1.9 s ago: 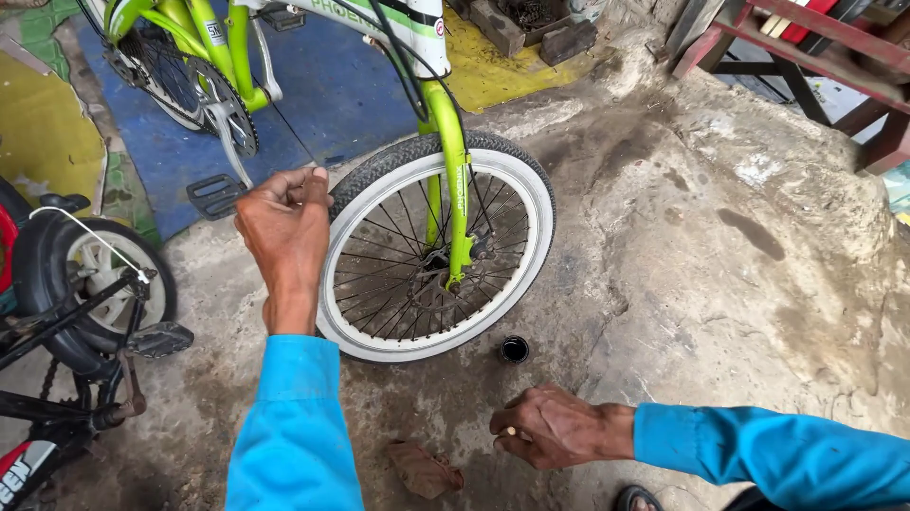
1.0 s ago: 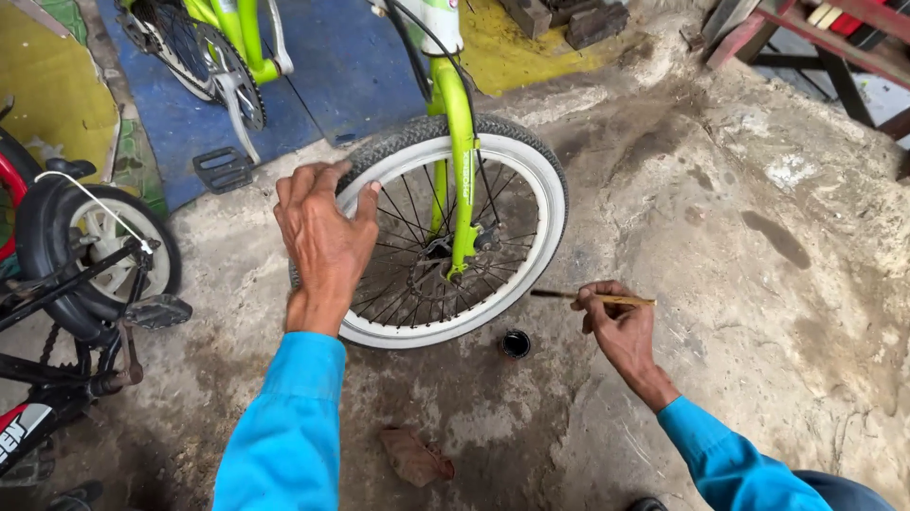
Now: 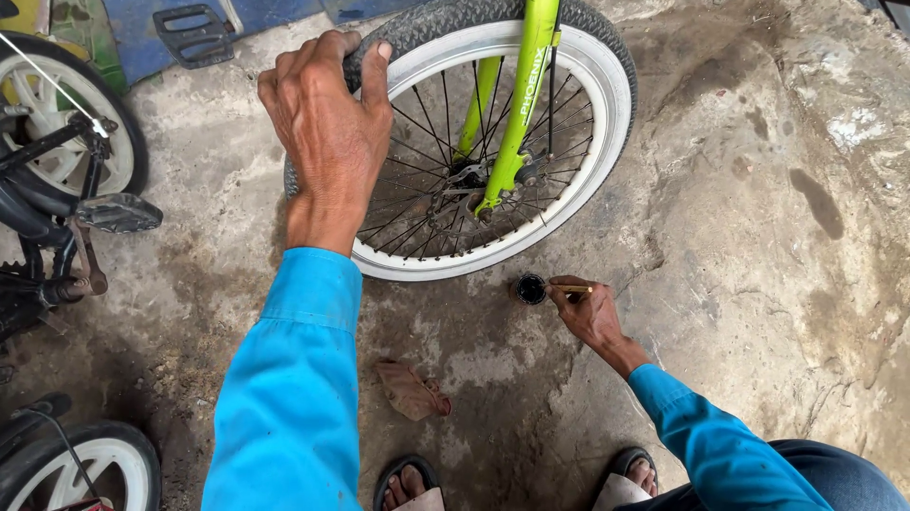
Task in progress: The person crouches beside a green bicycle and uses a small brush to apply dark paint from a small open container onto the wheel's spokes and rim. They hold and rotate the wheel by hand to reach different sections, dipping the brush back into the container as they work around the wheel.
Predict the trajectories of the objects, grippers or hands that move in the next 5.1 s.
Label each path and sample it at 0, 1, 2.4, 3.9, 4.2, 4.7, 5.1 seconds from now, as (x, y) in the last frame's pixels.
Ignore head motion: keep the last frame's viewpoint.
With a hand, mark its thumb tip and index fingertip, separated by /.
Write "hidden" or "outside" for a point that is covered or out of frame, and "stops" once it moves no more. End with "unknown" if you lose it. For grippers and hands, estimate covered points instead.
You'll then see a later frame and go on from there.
small wooden-handled paintbrush: (564, 288) (567, 298) (620, 149) (646, 202) (650, 250) (600, 266) (577, 272)
left hand: (383, 51)/(358, 44) (388, 52)/(360, 46) (405, 51)/(376, 39) (393, 59)/(364, 47) (369, 63)/(344, 47) (358, 68)/(321, 46) (353, 67)/(319, 56)
right hand: (539, 279)/(541, 270) (555, 292)/(549, 280) (606, 151)/(611, 131) (635, 200)/(638, 183) (639, 252)/(639, 234) (592, 269)/(587, 252) (571, 282)/(563, 261)

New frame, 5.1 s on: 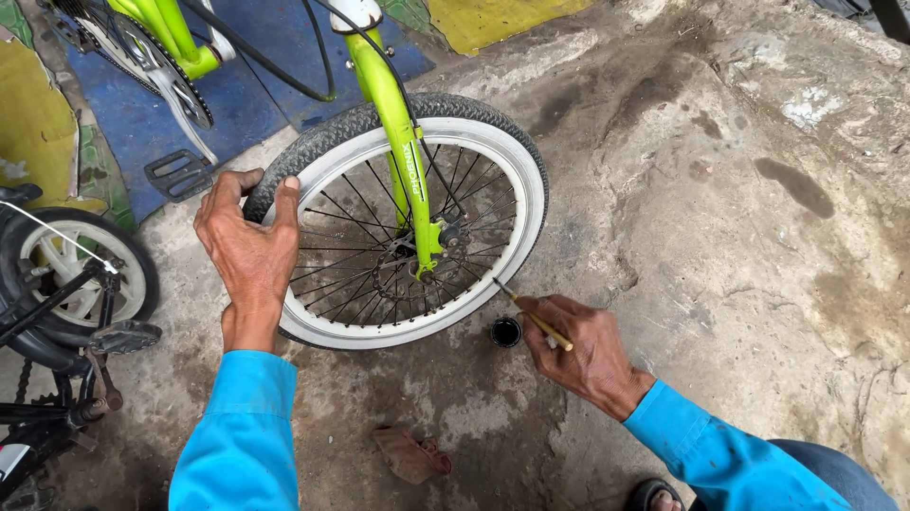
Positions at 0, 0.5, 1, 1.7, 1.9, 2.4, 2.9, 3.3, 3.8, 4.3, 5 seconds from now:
small wooden-handled paintbrush: (533, 314) (518, 326) (515, 326) (512, 326) (511, 323) (501, 338) (507, 341) (516, 329) (512, 336) (508, 337) (487, 324)
left hand: (293, 186)/(266, 183) (278, 185)/(253, 186) (568, 360)/(566, 303) (478, 266)/(460, 239) (344, 208)/(320, 182) (286, 209)/(262, 181) (300, 209)/(267, 179) (301, 206)/(269, 180) (300, 201)/(270, 177) (301, 204)/(270, 177) (308, 208)/(278, 179)
right hand: (529, 324)/(518, 306) (512, 337)/(503, 313) (509, 373)/(506, 335) (512, 342)/(507, 320) (504, 335)/(502, 315) (501, 350)/(491, 329) (512, 354)/(496, 331) (519, 341)/(506, 321) (514, 347)/(500, 328) (510, 348)/(498, 328) (491, 337)/(478, 320)

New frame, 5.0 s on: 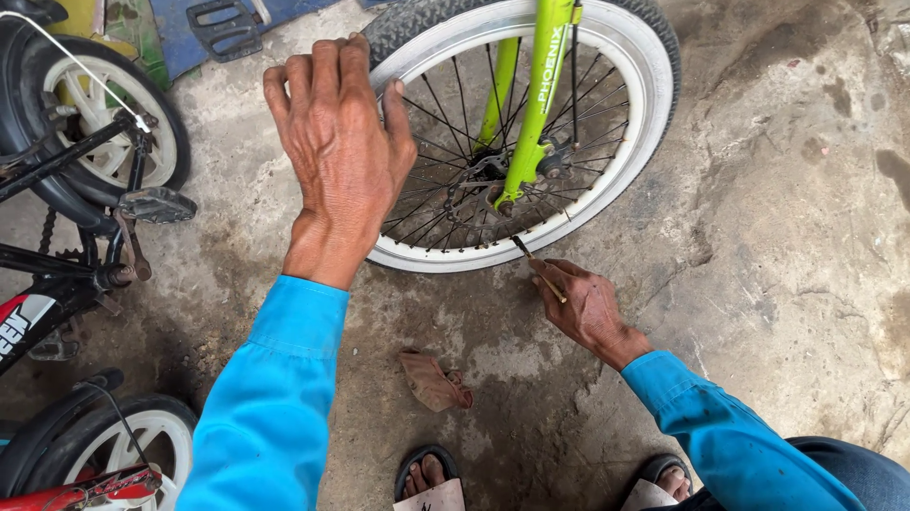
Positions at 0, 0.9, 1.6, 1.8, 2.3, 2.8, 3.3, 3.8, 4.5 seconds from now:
small wooden-handled paintbrush: (539, 268) (536, 262) (549, 335) (541, 357) (559, 366) (577, 337) (580, 325) (586, 321) (586, 307)
left hand: (385, 89)/(356, 42) (393, 91)/(362, 39) (350, 76)/(350, 32) (346, 75)/(346, 33) (343, 71)/(337, 37) (344, 74)/(337, 43) (344, 75)/(337, 41) stops
right hand: (541, 283)/(530, 262) (536, 275)/(527, 253) (546, 347)/(535, 326) (541, 378)/(534, 350) (555, 388)/(548, 351) (572, 358)/(569, 323) (571, 348)/(571, 311) (577, 342)/(575, 305) (579, 330)/(575, 293)

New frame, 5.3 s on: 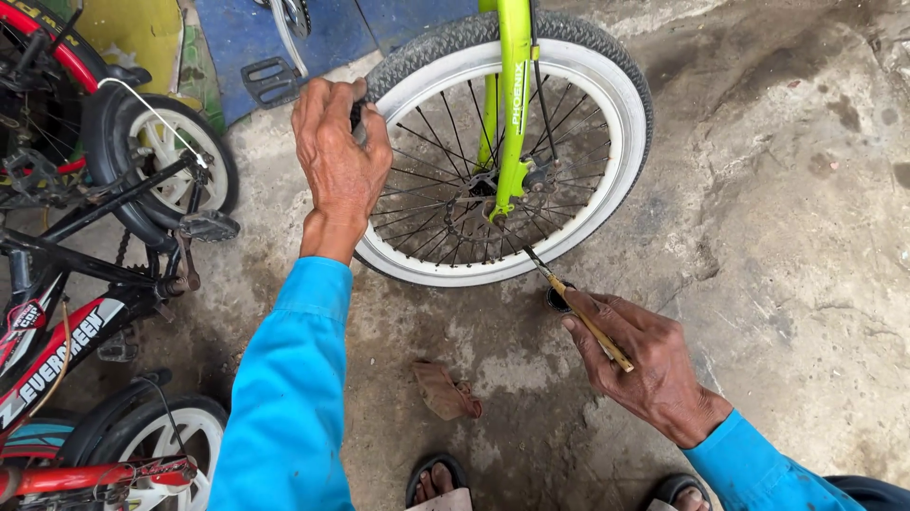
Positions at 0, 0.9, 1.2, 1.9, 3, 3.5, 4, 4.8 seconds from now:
small wooden-handled paintbrush: (576, 308) (570, 301) (562, 298) (563, 296) (565, 298) (550, 321) (529, 356) (527, 360)
right hand: (573, 325)/(569, 295) (566, 323)/(560, 289) (556, 319)/(552, 286) (558, 319)/(554, 284) (557, 319)/(552, 285) (548, 341)/(540, 308) (528, 374)/(519, 346) (525, 378)/(516, 349)

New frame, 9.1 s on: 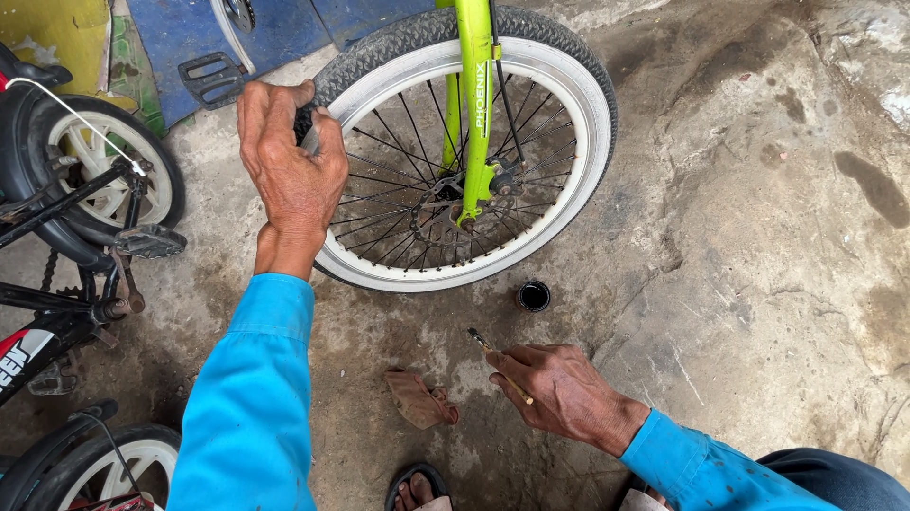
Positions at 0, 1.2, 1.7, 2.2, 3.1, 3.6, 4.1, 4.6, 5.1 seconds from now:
small wooden-handled paintbrush: (499, 366) (553, 264) (549, 263) (552, 259) (549, 258) (533, 262) (531, 247) (542, 255) (539, 254)
left hand: (319, 115)/(311, 95) (321, 124)/(318, 107) (319, 126)/(317, 109) (319, 125)/(317, 109) (319, 125)/(316, 105) (308, 129)/(310, 111) (294, 126)/(294, 106) stops
right hand: (499, 384)/(489, 357) (551, 277)/(547, 257) (548, 277)/(545, 258) (552, 273)/(548, 253) (550, 271)/(542, 250) (539, 277)/(523, 252) (531, 260)/(522, 237) (543, 270)/(535, 248) (538, 270)/(530, 244)

